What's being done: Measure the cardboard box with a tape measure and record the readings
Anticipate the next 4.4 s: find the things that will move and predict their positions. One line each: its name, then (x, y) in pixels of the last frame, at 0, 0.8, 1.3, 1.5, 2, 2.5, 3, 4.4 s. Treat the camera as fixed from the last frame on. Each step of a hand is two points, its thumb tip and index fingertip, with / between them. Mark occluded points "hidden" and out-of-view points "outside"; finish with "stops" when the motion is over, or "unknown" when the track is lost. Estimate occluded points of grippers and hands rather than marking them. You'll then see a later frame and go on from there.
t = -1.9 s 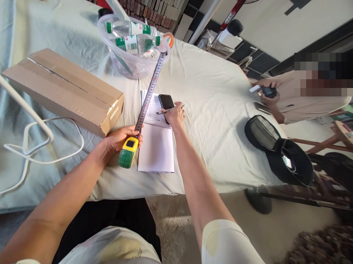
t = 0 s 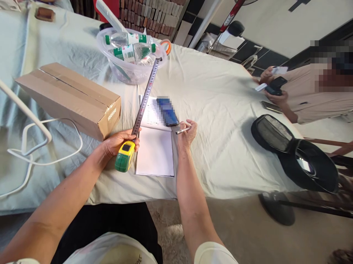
pen: (183, 130) (182, 130) (172, 123) (166, 116) (166, 115) (165, 114) (170, 134) (163, 130)
right hand: (183, 122)/(186, 122) (180, 123)/(185, 122) (163, 118)/(180, 112) (158, 115)/(174, 106) (160, 113)/(169, 110) (160, 114)/(169, 109) (161, 119)/(157, 117) (147, 127)/(149, 130)

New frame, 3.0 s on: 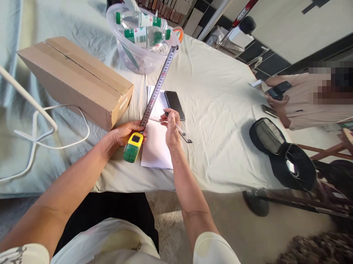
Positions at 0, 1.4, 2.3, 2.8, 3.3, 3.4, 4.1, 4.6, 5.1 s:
pen: (178, 128) (171, 124) stops
right hand: (172, 112)/(166, 110) (154, 120)/(157, 122) stops

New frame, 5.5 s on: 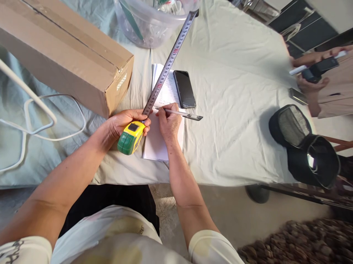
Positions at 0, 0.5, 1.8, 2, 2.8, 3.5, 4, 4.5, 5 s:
yellow and green tape measure: (131, 137) (132, 137) (132, 137) (132, 137) (130, 139) (125, 140) (127, 143) (130, 141) (95, 189)
pen: (179, 113) (179, 113) (179, 113) (180, 113) (206, 123) (209, 120) (203, 119) (203, 122) (173, 127)
white paper notebook: (158, 120) (158, 120) (158, 120) (158, 120) (158, 120) (158, 120) (173, 119) (169, 131) (169, 131)
left hand: (147, 120)/(153, 115) (147, 119)/(152, 115) (147, 120)/(155, 114) (148, 120)/(154, 115) (145, 121)/(150, 116) (143, 125)/(152, 119) (147, 129)/(155, 124) (146, 123)/(149, 123) (119, 158)/(123, 160)
right hand: (162, 108)/(163, 112) (162, 108)/(162, 112) (163, 108)/(163, 112) (163, 108)/(163, 112) (198, 104)/(191, 106) (203, 110)/(200, 111) (198, 112)/(195, 113) (201, 110)/(196, 110) (158, 116)/(170, 102)

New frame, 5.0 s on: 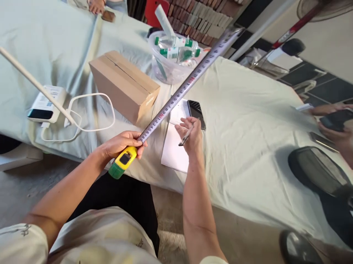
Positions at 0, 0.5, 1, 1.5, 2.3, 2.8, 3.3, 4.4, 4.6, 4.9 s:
yellow and green tape measure: (123, 162) (95, 181) (91, 199) (95, 194) (75, 172) (62, 150) (49, 129) (108, 177) (104, 176) (130, 163)
pen: (186, 136) (145, 120) (164, 123) (167, 124) (190, 128) (195, 133) (194, 130) (188, 120) (162, 119) (194, 121)
cardboard box: (125, 87) (123, 86) (136, 92) (140, 93) (145, 108) (154, 116) (154, 114) (158, 77) (143, 82) (129, 84)
left hand: (144, 144)/(146, 147) (116, 155)/(118, 155) (116, 169)/(116, 172) (116, 167)/(116, 170) (104, 151)/(103, 155) unknown
right hand: (175, 125)/(185, 119) (130, 119)/(160, 92) (150, 125)/(175, 96) (152, 126)/(176, 97) (177, 123)/(178, 98) (180, 129)/(176, 108) (180, 127)/(178, 109) (183, 106)/(181, 99) (151, 114)/(170, 94) (189, 108)/(188, 101)

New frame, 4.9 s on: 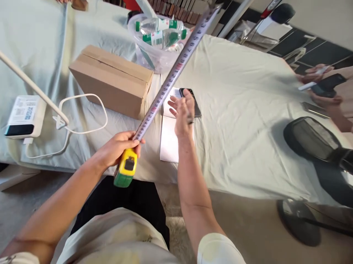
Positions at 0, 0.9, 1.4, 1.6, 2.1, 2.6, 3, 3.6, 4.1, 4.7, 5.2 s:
yellow and green tape measure: (126, 168) (147, 139) stops
pen: (188, 111) (192, 123) stops
left hand: (141, 141)/(143, 142) (162, 126)/(166, 123) stops
right hand: (180, 99)/(178, 91) (175, 114)/(175, 121) (174, 115)/(174, 121) (174, 115)/(174, 121) (175, 116)/(174, 121) (174, 117)/(174, 121) (176, 117)/(176, 122) stops

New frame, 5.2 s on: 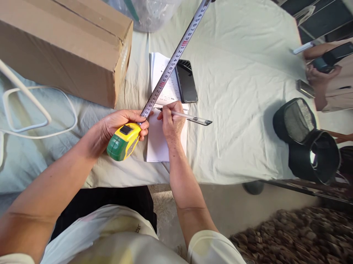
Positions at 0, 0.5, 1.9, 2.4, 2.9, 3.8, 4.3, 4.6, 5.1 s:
yellow and green tape measure: (124, 142) (124, 142) (88, 182) (65, 224) outside outside outside outside outside
pen: (185, 116) (196, 118) hidden hidden (142, 124) (162, 118) (186, 128) (186, 134) (180, 118)
cardboard box: (65, 48) (65, 48) hidden hidden (74, 80) (88, 89) (110, 124) (115, 134) (107, 99)
left hand: (146, 123)/(149, 118) (145, 123)/(152, 118) (117, 169)/(117, 175) (101, 183)/(107, 181) (70, 207)/(76, 206) (59, 206)/(54, 221) outside outside (23, 188)/(37, 183)
right hand: (167, 106)/(165, 112) (179, 102)/(176, 109) unknown

